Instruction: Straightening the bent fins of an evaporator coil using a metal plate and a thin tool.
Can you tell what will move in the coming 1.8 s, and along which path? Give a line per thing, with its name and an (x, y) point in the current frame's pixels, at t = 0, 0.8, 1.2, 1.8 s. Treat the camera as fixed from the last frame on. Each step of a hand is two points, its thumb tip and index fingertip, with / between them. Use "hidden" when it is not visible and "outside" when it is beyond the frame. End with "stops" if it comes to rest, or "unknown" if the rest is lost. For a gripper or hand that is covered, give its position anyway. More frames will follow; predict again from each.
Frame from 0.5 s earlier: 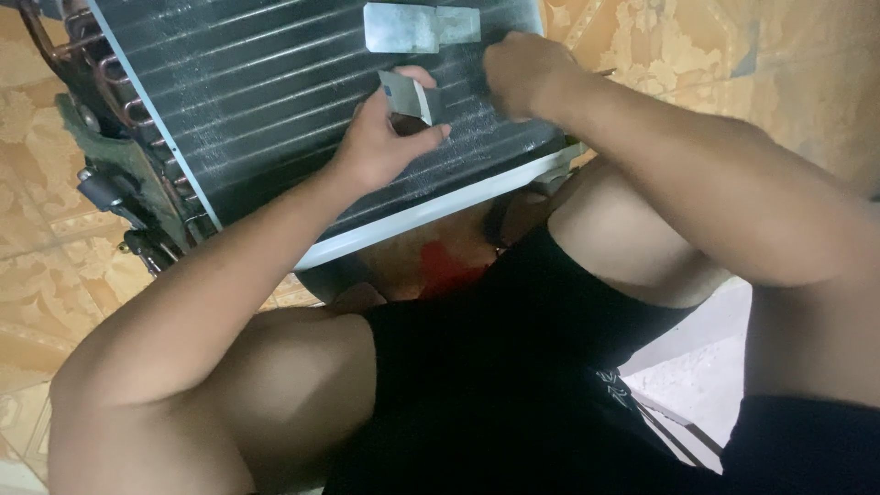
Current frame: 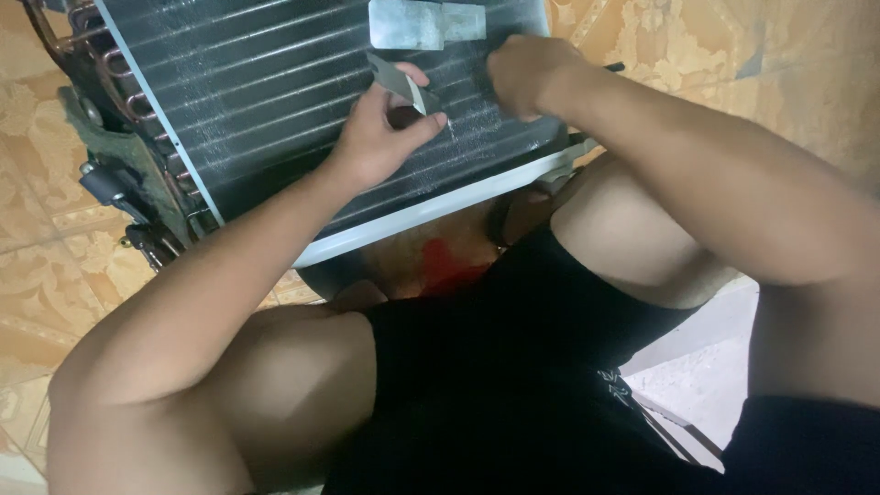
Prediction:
small grey metal plate with blue mark: (404, 87) (427, 100) (434, 111) (438, 114)
thin dark-handled tool: (610, 69) (625, 78) (633, 83) (621, 88)
left hand: (436, 125)/(426, 87) (443, 107)/(453, 83) (457, 124)/(447, 90) (460, 125)/(451, 97)
right hand: (537, 98)/(532, 104) (512, 113)/(547, 134) (526, 121)/(542, 134) (511, 124)/(533, 141)

